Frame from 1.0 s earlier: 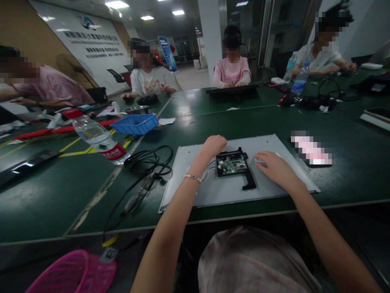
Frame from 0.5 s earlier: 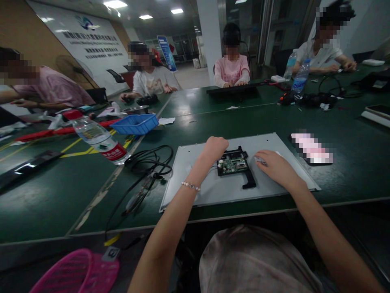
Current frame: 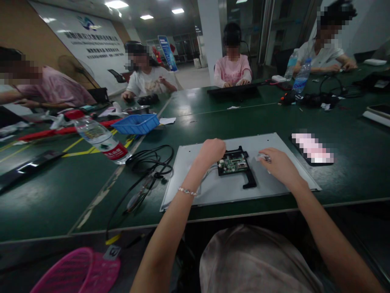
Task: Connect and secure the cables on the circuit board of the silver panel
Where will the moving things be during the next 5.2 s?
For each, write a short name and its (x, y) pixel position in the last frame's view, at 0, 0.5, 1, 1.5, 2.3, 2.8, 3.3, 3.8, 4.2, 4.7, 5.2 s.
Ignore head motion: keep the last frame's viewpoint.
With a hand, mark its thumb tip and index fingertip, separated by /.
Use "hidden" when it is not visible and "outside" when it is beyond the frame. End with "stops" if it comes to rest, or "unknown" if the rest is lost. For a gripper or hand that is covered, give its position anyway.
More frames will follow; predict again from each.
long white tape strip: hidden hidden (190, 170) (190, 170) (200, 176) (188, 179) (198, 178) (200, 176) (199, 175) (202, 179) (202, 179)
short white tape strip: (261, 157) (259, 159) (256, 160) (251, 163) stops
left hand: (224, 147)/(221, 151) (225, 151)/(222, 156) (244, 172)/(245, 161) (252, 175)/(251, 163) (204, 174)/(207, 164) (188, 185)/(186, 173) (201, 190)/(195, 172) (198, 191)/(206, 177) (198, 190)/(206, 177) (198, 190)/(203, 176) (199, 188)/(199, 174)
right hand: (261, 158)/(258, 154) (264, 160)/(260, 158) (261, 159)/(256, 159) (254, 162)/(248, 162) (254, 159)/(248, 159) (197, 180)/(192, 178) (207, 182)/(205, 184) (210, 186)/(206, 185) (211, 192)/(205, 189) (213, 194)/(207, 194) (253, 165)/(248, 160)

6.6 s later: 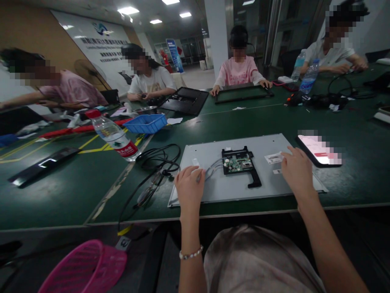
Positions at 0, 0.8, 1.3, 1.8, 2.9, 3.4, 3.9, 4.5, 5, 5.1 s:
small translucent white tape piece: (227, 150) (227, 150) (228, 148) (227, 148) (227, 143) (228, 144) (229, 144) (233, 144) stops
left hand: (203, 172)/(204, 172) (201, 170)/(201, 163) (203, 172)/(204, 164) (210, 157)/(212, 152) (227, 148)/(227, 146) (227, 148)/(227, 147) (222, 143)/(226, 143) (229, 147)/(229, 146) stops
right hand: (285, 158)/(280, 154) (253, 158)/(250, 153) (227, 151)/(225, 149) (231, 148)/(227, 149) (232, 147)/(227, 148) (232, 148)/(228, 148) (238, 143)/(232, 141) (243, 142)/(239, 143) stops

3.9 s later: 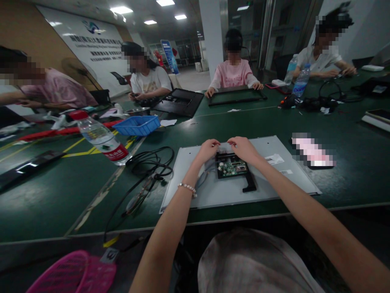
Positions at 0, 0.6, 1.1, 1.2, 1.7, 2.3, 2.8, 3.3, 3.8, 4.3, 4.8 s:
small translucent white tape piece: (224, 147) (228, 147) (228, 147) (228, 147) (213, 149) (213, 150) (213, 150) (214, 148) (215, 149) (215, 148) (219, 147)
left hand: (217, 146)/(221, 146) (224, 150)/(224, 149) (223, 152)/(225, 151) (223, 151)/(225, 151) (211, 142)/(212, 142) (198, 131)/(198, 131) (208, 139)/(211, 140) (213, 151)/(214, 147) (212, 150)/(215, 148) (211, 149)/(215, 148) (219, 144)/(219, 145)
right hand: (233, 146)/(227, 144) (239, 145)/(235, 146) (238, 145)/(234, 146) (238, 145)/(234, 146) (238, 145)/(234, 146) (247, 143)/(243, 144) (246, 147)/(241, 144) (244, 148)/(240, 144) (244, 147)/(240, 145) (241, 154)/(238, 151) (241, 151)/(238, 151)

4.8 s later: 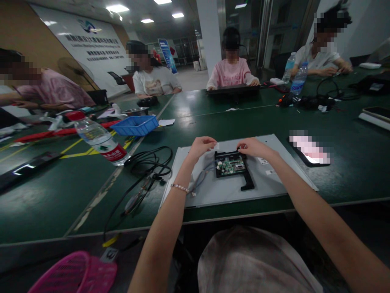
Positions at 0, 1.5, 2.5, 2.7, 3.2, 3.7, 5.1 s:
short white tape strip: (263, 161) (263, 161) (263, 161) (266, 157) (256, 156) (247, 164) (248, 164)
left hand: (216, 144)/(217, 144) (219, 146)/(220, 147) (216, 145)/(219, 146) (216, 145)/(219, 146) (217, 145)/(220, 145) (238, 158)/(246, 161) (217, 145)/(224, 147)
right hand: (239, 150)/(236, 150) (246, 147)/(243, 146) (271, 153)/(269, 152) (276, 156)/(271, 153) (259, 154)/(258, 155) (249, 164)/(248, 163) (246, 157)/(245, 159)

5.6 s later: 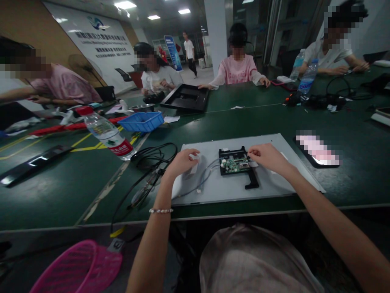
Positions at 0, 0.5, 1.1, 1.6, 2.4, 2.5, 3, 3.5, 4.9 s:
long white tape strip: (194, 164) (197, 159) (207, 172) (209, 174) (212, 176) (213, 177) (212, 177) (210, 175) (198, 166)
short white tape strip: (253, 164) (253, 163) (253, 164) (253, 164) (253, 164) (253, 164) (253, 164) hidden (269, 152)
left hand: (198, 160)/(200, 155) (194, 152)/(195, 152) (204, 164)/(204, 164) (209, 170)/(210, 170) (210, 174)/(208, 169) (210, 174)/(207, 169) (209, 176)/(208, 169) (208, 167)/(209, 160) (193, 157)/(196, 156)
right hand: (250, 155)/(248, 157) (249, 154)/(246, 156) (225, 186)/(211, 178) (224, 197)/(211, 185) (225, 201)/(217, 190) (225, 201)/(217, 191) (226, 200)/(219, 192) (239, 162)/(233, 159) (271, 150)/(269, 147)

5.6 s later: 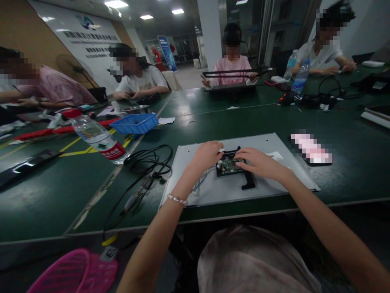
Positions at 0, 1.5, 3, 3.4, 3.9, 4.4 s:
left hand: (223, 153)/(223, 150) (221, 159)/(222, 141) (219, 176)/(221, 145) (219, 167)/(219, 145) stops
right hand: (238, 164)/(233, 162) (237, 168)/(231, 165) (236, 155)/(232, 146) (226, 147)/(224, 143) (225, 142)/(225, 145) (223, 146)/(224, 146)

